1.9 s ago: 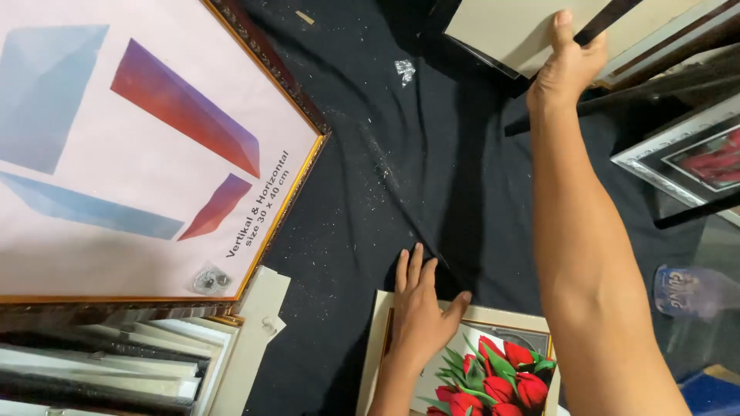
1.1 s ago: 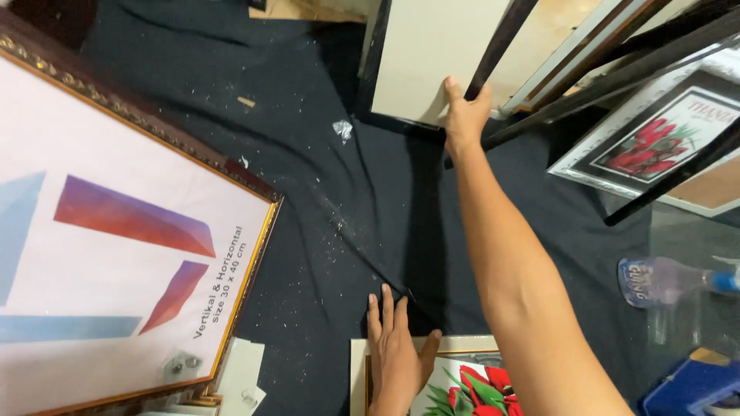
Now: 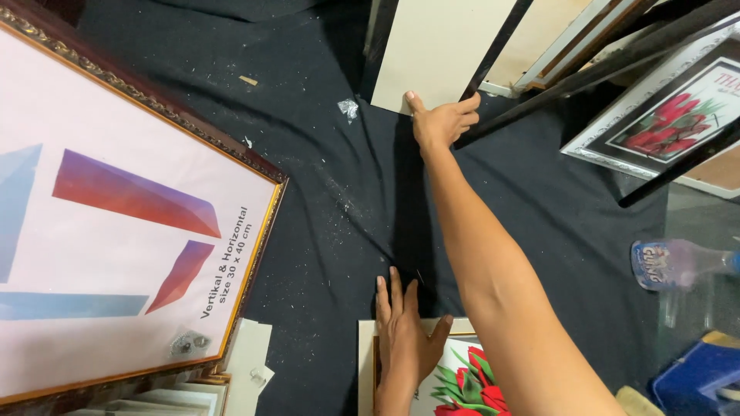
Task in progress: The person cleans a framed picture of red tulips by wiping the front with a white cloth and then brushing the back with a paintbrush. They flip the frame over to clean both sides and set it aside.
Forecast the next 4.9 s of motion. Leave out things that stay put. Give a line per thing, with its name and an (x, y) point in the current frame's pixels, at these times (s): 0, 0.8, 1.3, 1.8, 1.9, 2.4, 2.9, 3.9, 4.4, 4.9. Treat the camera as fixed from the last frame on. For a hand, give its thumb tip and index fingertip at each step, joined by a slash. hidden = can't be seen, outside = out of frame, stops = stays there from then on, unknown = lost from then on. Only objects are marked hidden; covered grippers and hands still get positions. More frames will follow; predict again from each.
beige picture frame with gold trim: (445, 381) (461, 391) (457, 377) (480, 378) (481, 376) (477, 372) (486, 369) stops
red tulip THANIA print: (457, 387) (472, 405) (472, 394) (497, 395) (497, 391) (483, 384) (488, 370) stops
white wiping cloth: hidden outside outside outside outside outside outside outside (503, 398) (518, 396)
black frame with beige backing: (442, 49) (435, 96) (435, 96) hidden hidden hidden hidden hidden hidden hidden
left hand: (448, 314)/(416, 280) (445, 319)/(412, 284) (389, 348)/(317, 320) (431, 415)/(376, 370) outside/(379, 371) outside/(415, 374) (426, 412)/(406, 370) (440, 414)/(432, 376) stops
right hand: (410, 93)/(476, 96) (529, 365)/(559, 336) (575, 393)/(587, 367) (561, 404)/(567, 384) (564, 401)/(572, 380) outside/(608, 408) outside outside outside/(485, 401) outside/(508, 393)

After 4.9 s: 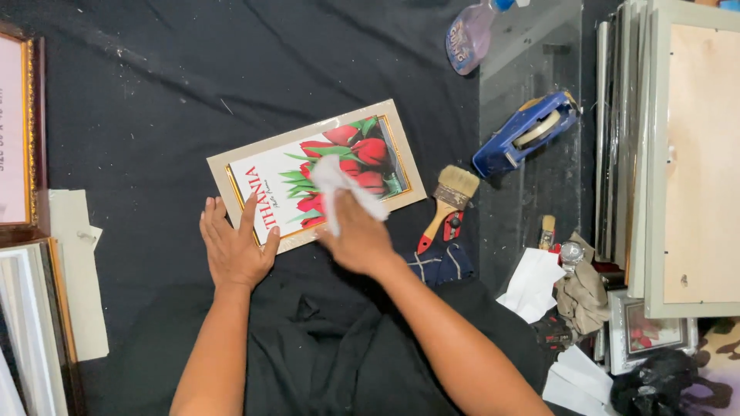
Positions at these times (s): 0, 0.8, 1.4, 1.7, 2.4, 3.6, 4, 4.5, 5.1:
white wiping cloth: (345, 194) (344, 191) (300, 137) (403, 125) (373, 203) (322, 238) (240, 234) (240, 216) (336, 190)
left hand: (277, 227)/(253, 196) (275, 227)/(251, 195) (276, 229)/(253, 196) (278, 228)/(255, 194) (281, 227)/(256, 195) (343, 278)/(344, 237) (297, 250)/(254, 227) (294, 250)/(251, 216) (381, 240)/(349, 199)
right hand: (315, 232)/(339, 196) (308, 237)/(330, 203) (275, 181)/(291, 145) (368, 159)/(395, 136) (311, 247)/(350, 215) (375, 213)/(375, 181) (365, 222)/(376, 192) (367, 224)/(377, 191) (376, 230)/(377, 188)

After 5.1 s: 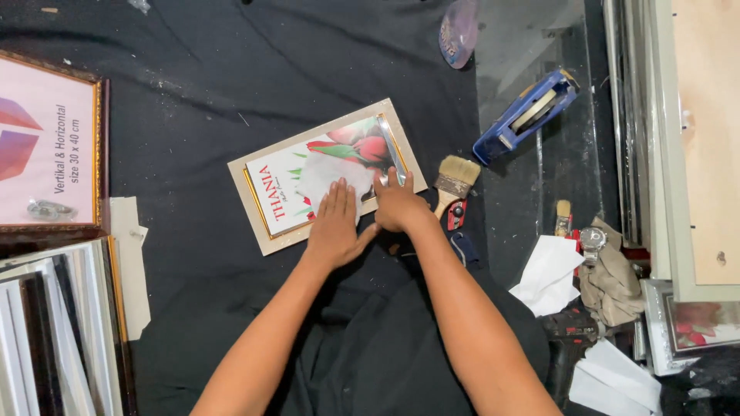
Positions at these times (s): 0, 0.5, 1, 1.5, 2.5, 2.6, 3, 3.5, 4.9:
white wiping cloth: (335, 183) (341, 121) (397, 169) (381, 213) (458, 175) (458, 175) (458, 175) (458, 175) (411, 179)
left hand: (380, 227)/(351, 192) (380, 157)/(359, 136) (434, 241)/(425, 204) (322, 235)/(303, 200) (325, 242)/(292, 208) (291, 219)/(249, 200) (268, 207)/(236, 212) (265, 210)/(242, 208) (277, 220)/(267, 187)
right hand: (376, 220)/(378, 182) (379, 203)/(379, 189) (410, 157)/(418, 144) (375, 215)/(393, 196) (371, 177)/(395, 147) (363, 176)/(395, 143) (380, 169)/(414, 151) (378, 168)/(402, 153) (408, 186)/(416, 188)

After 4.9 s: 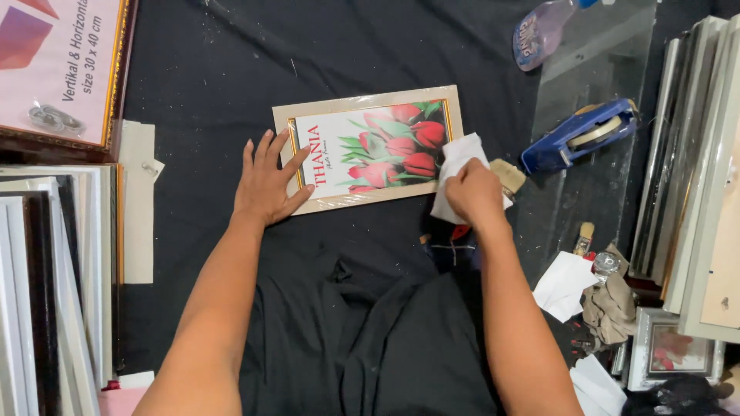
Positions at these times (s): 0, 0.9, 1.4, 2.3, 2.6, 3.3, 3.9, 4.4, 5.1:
white wiping cloth: (465, 173) (417, 150) (452, 112) (316, 96) (309, 94) (309, 98) (297, 139) (354, 154) (315, 198)
left hand: (314, 185)/(309, 148) (315, 185)/(309, 145) (315, 187)/(310, 146) (316, 190)/(305, 149) (317, 192)/(302, 157) (317, 190)/(291, 152) (307, 192)/(286, 140) (316, 190)/(304, 139) (297, 172)/(288, 131)
right hand: (457, 179)/(461, 182) (374, 180)/(406, 150) (411, 117)/(448, 105) (283, 129)/(310, 103) (278, 135)/(298, 110) (282, 144)/(297, 111) (280, 188)/(286, 150) (334, 191)/(350, 160) (287, 248)/(309, 198)

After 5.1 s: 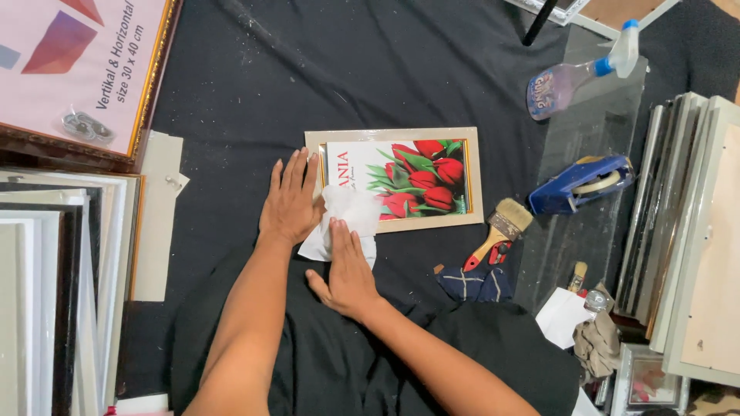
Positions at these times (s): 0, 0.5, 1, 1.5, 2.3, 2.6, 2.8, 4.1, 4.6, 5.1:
red tulip THANIA print: (397, 180) (397, 180) (397, 180) (397, 180) (446, 128) (419, 131) (400, 159) (399, 187) stops
white wiping cloth: (343, 225) (351, 216) (363, 229) (365, 224) (424, 191) (377, 211) (369, 230) (439, 167) (425, 174) (393, 185)
left hand: (320, 196)/(317, 156) (319, 202)/(331, 162) (343, 208)/(338, 167) (332, 203)/(337, 168) (341, 205)/(336, 164) (342, 208)/(332, 163) (338, 207)/(338, 171) (346, 211)/(339, 175) stops
right hand: (309, 272)/(334, 224) (321, 246)/(340, 203) (384, 238)/(405, 211) (375, 229)/(413, 199) (430, 198)/(433, 202) (384, 221)/(388, 220) (379, 213)/(381, 214) (410, 203)/(416, 179) (374, 217)/(392, 188) (366, 233)/(367, 208)

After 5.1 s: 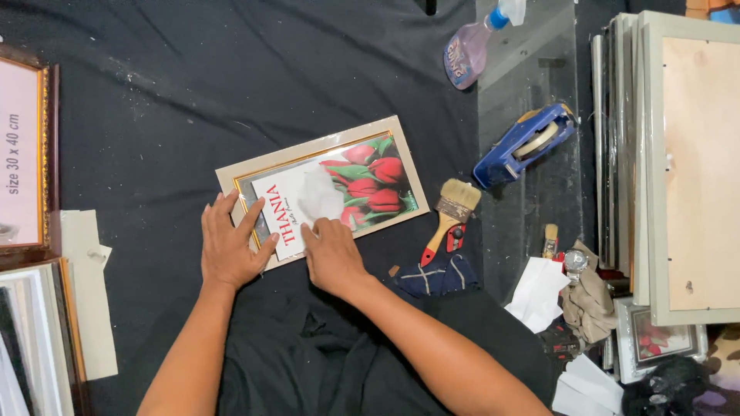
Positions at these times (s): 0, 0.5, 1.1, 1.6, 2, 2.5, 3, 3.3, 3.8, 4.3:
red tulip THANIA print: (335, 194) (335, 194) (335, 194) (335, 199) (335, 200) (335, 199) (325, 189) stops
white wiping cloth: (320, 199) (277, 149) (385, 208) (414, 271) (414, 271) (414, 271) (414, 271) (414, 271) (406, 276) (393, 237)
left hand: (278, 233)/(262, 201) (275, 231)/(258, 197) (275, 231)/(258, 196) (276, 230)/(225, 215) (261, 199)/(219, 202) (263, 192)/(244, 204) (258, 191)/(239, 203) (253, 190)/(236, 203) (248, 197)/(224, 198) (289, 222)/(237, 198)
right hand: (308, 254)/(303, 228) (265, 222)/(272, 187) (370, 264)/(372, 227) (401, 196)/(430, 176) (396, 189)/(423, 179) (397, 180)/(421, 192) (393, 178)/(413, 170) (396, 189)/(415, 170) (395, 264)/(423, 232) (418, 227)/(423, 224)

